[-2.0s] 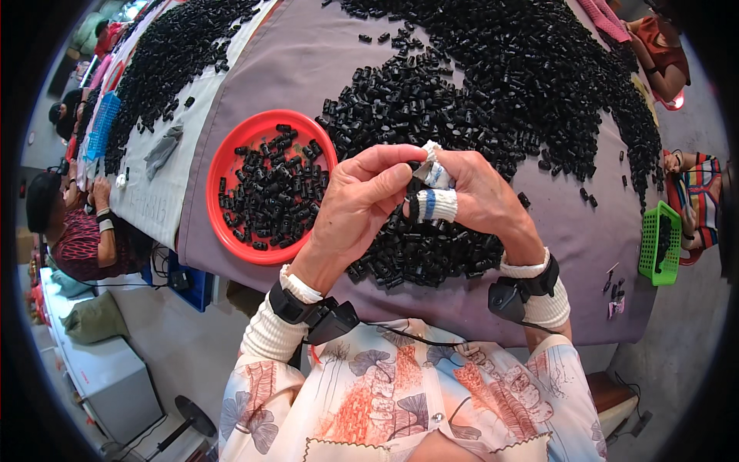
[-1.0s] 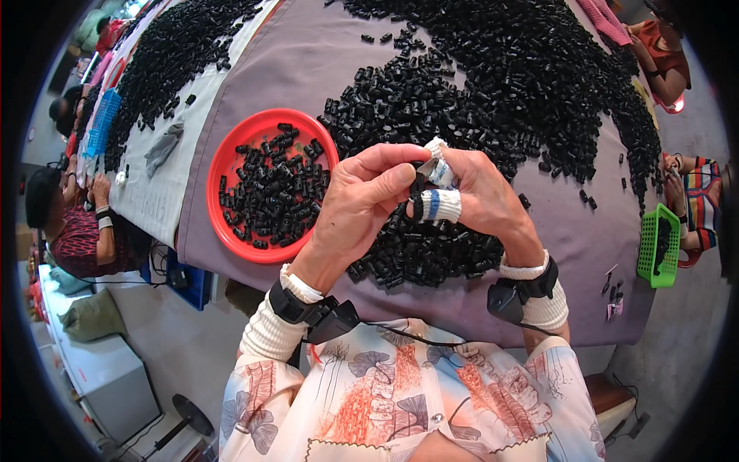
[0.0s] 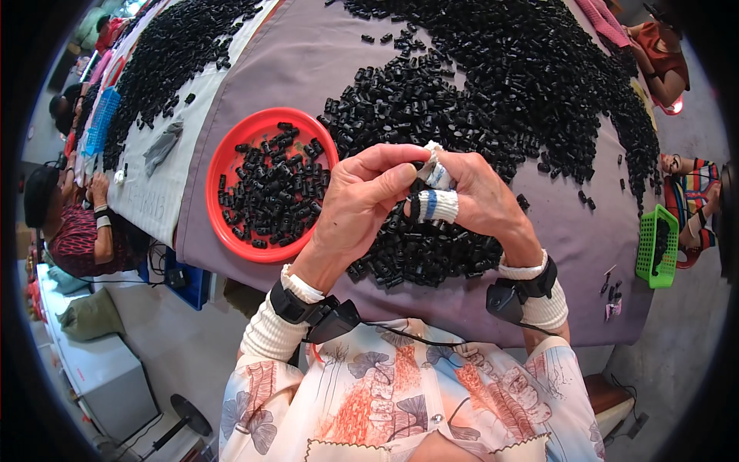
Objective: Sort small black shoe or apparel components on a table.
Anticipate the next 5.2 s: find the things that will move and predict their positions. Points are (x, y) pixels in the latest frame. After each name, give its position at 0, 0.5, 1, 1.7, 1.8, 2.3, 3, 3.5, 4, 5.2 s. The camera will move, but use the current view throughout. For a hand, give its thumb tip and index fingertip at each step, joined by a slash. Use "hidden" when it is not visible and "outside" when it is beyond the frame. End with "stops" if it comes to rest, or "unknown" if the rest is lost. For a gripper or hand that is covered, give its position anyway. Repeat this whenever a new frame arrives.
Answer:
small cloth-wrapped trimming blade: (432, 173) (434, 173) (432, 169) (432, 176) (432, 168) (485, 160) (491, 173) (459, 155) (465, 145) (466, 165)
small black plastic component: (417, 182) (417, 181) (415, 179) (417, 185) (404, 171) hidden hidden hidden hidden hidden
small black plastic component: hidden hidden hidden hidden hidden hidden (440, 153) (419, 180) (411, 170) (428, 175)
left hand: (408, 166)/(421, 152) (408, 168)/(420, 151) (406, 166)/(418, 150) (403, 169)/(417, 154) (381, 166)/(392, 149) (367, 176)/(370, 165) (438, 160)/(428, 151) (414, 186)/(415, 167) (397, 173)/(407, 149) (417, 161)/(432, 146)
right hand: (410, 204)/(422, 183) (412, 206)/(419, 182) (410, 201)/(418, 178) (408, 208)/(418, 185) (411, 201)/(423, 179) (478, 172)/(477, 176) (476, 186)/(474, 176) (440, 182)/(435, 162) (439, 173)/(438, 155) (436, 190)/(441, 166)

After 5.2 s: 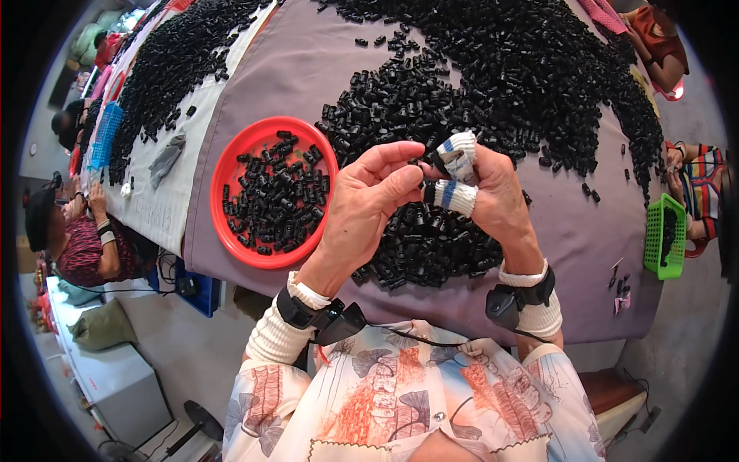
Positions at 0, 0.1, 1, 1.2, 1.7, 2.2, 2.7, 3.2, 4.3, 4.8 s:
small cloth-wrapped trimming blade: (457, 164) (456, 166) (431, 177) (431, 178) (425, 182) (429, 181) (425, 181) (428, 181) (445, 166) (492, 154)
small black plastic component: (420, 176) (420, 175) (409, 184) (411, 187) (409, 195) (410, 192) (410, 193) (410, 191) (350, 171) hidden
left hand: (408, 163)/(422, 146) (405, 165)/(418, 146) (391, 176)/(407, 151) (395, 179)/(410, 156) (399, 182)/(411, 161) (398, 181)/(410, 159) (398, 179)/(410, 158) (396, 180)/(410, 157) (335, 171)/(342, 154) (413, 183)/(412, 167)
right hand: (429, 190)/(433, 166) (427, 191)/(432, 166) (411, 214)/(423, 189) (414, 215)/(426, 191) (412, 215)/(429, 194) (411, 216)/(426, 195) (410, 214)/(428, 193) (413, 213)/(431, 195) (427, 190)/(432, 182) (480, 169)/(483, 171)

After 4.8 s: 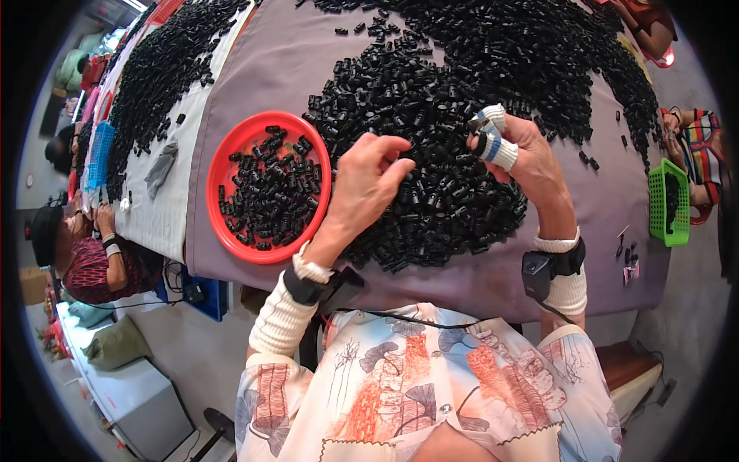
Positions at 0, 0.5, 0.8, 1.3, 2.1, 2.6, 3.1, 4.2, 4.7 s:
small cloth-wrapped trimming blade: (483, 124) (480, 135) (460, 133) (437, 127) (441, 136) (442, 147) (448, 129) (428, 149) (426, 145)
small black plastic component: hidden hidden (407, 141) (395, 152) (421, 168) (412, 157) (400, 155) (412, 162) (408, 158)
left hand: (405, 162)/(403, 146) (424, 161)/(423, 144) (406, 147)/(402, 134) (387, 160)/(389, 135) (408, 168)/(414, 159) (389, 147)/(409, 138) (379, 147)/(403, 132) (393, 144)/(410, 134) (389, 142)/(408, 130)
right hand: (471, 140)/(475, 142) (474, 150)/(465, 144) (449, 156)/(443, 144) (418, 154)/(412, 136) (427, 161)/(421, 147) (416, 177)/(413, 135) (426, 152)/(425, 124) (411, 189)/(427, 167) (408, 186)/(418, 162)

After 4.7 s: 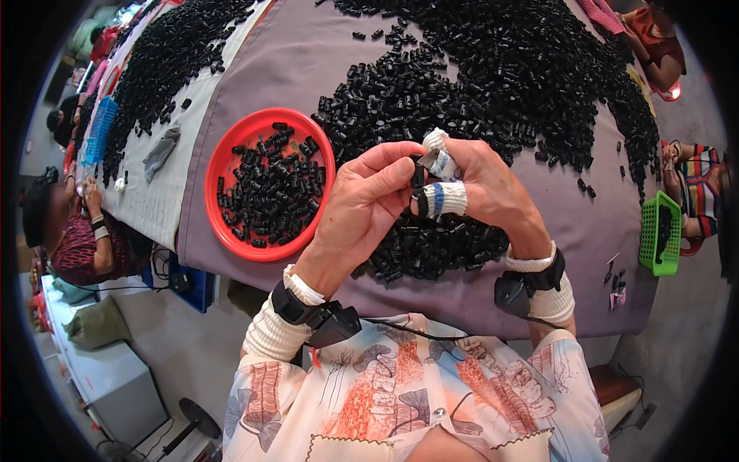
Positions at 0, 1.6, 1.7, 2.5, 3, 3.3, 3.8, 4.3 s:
small cloth-wrapped trimming blade: (435, 162) (430, 158) (429, 158) (425, 158) (417, 166) (419, 168) (424, 167) (419, 171)
small black plastic component: (417, 173) (410, 166) (408, 165) (394, 171) (400, 177) (403, 177) stops
left hand: (401, 156)/(420, 146) (398, 156)/(402, 138) (394, 156)/(400, 138) (377, 166)/(392, 143) (386, 168)/(400, 147) stops
right hand: (414, 200)/(425, 177) (406, 191)/(409, 149) (405, 191)/(409, 148) (398, 199)/(411, 166) (401, 203)/(412, 179) (401, 203)/(418, 181) (403, 205)/(414, 182) (400, 209)/(418, 186)

